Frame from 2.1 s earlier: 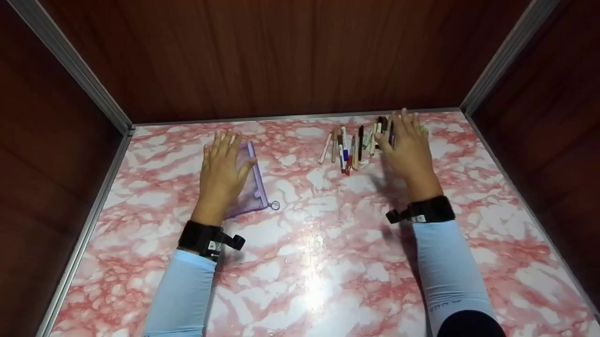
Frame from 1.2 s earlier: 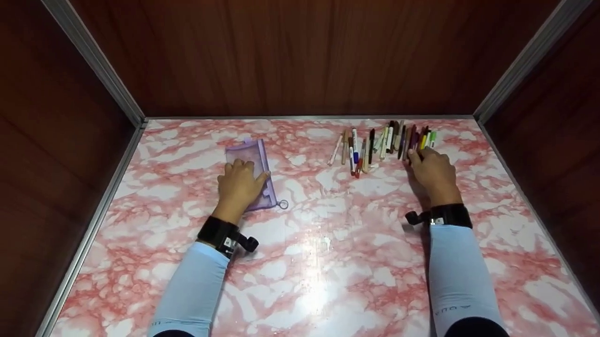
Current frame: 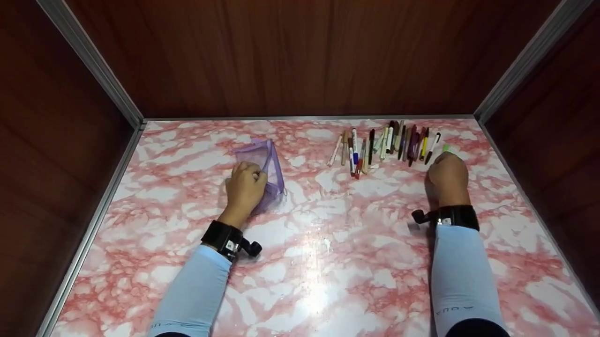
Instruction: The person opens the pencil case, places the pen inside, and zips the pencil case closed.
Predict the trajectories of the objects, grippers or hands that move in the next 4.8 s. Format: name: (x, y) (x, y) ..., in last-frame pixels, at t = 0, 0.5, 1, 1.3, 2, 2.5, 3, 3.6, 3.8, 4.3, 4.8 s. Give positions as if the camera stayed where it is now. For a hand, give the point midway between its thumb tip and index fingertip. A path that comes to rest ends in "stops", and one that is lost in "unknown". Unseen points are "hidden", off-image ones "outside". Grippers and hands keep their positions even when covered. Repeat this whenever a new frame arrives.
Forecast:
white pen with green cap: (444, 151) (437, 150) (385, 136) (320, 138) (269, 157) hidden hidden hidden hidden hidden hidden
right hand: (439, 163) (433, 154) (384, 140) (323, 145) (272, 164) (274, 164) (355, 138) (415, 141) (425, 144) (423, 148) (431, 150)

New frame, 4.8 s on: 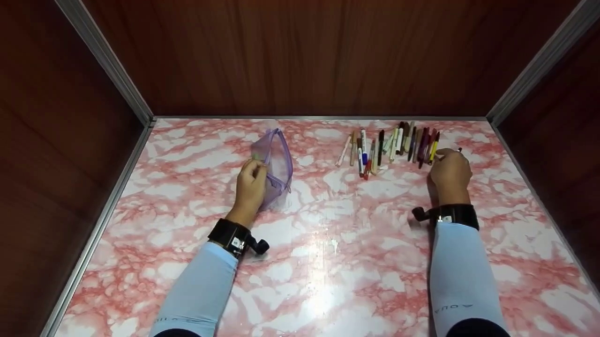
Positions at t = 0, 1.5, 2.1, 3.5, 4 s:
black and white pen: (453, 153) (450, 163) (449, 162) (337, 143) (291, 150)
right hand: (442, 152) (451, 156) (453, 156) (342, 137) (296, 148)

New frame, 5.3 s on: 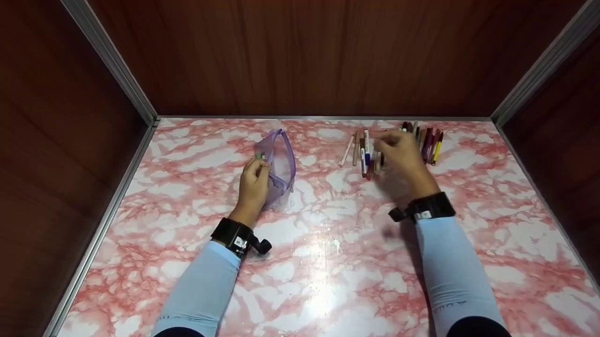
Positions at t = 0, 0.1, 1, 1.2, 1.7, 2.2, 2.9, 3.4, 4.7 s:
yellow pen: (438, 149) (438, 149) (438, 147) (438, 147) (440, 149) (443, 149) (443, 151) (445, 152) (380, 139)
right hand: (379, 137) (391, 136) (433, 146) (432, 146) (438, 148) (441, 152) (442, 158) (444, 156) (389, 126)

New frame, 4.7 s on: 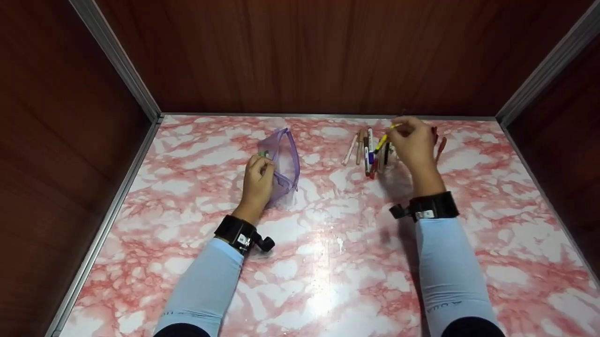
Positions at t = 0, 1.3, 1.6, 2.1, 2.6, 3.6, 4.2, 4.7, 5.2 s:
right hand: (393, 125) (294, 160) (315, 155) (384, 139) (428, 135) (441, 153) (446, 153) (452, 145) (445, 138)

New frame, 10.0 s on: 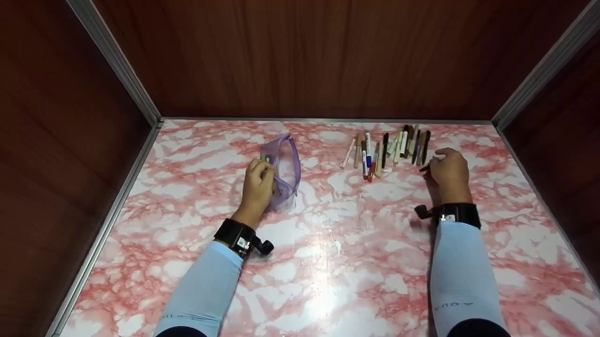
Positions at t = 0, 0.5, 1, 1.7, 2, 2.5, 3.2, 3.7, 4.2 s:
magenta pen: (431, 164) (435, 162) (429, 165) (430, 165) (418, 163) (387, 148) (313, 150) (290, 163) hidden
right hand: (439, 151) (438, 157) (430, 163) (437, 152) (427, 145) (399, 131) (330, 132) (299, 153) (310, 158)

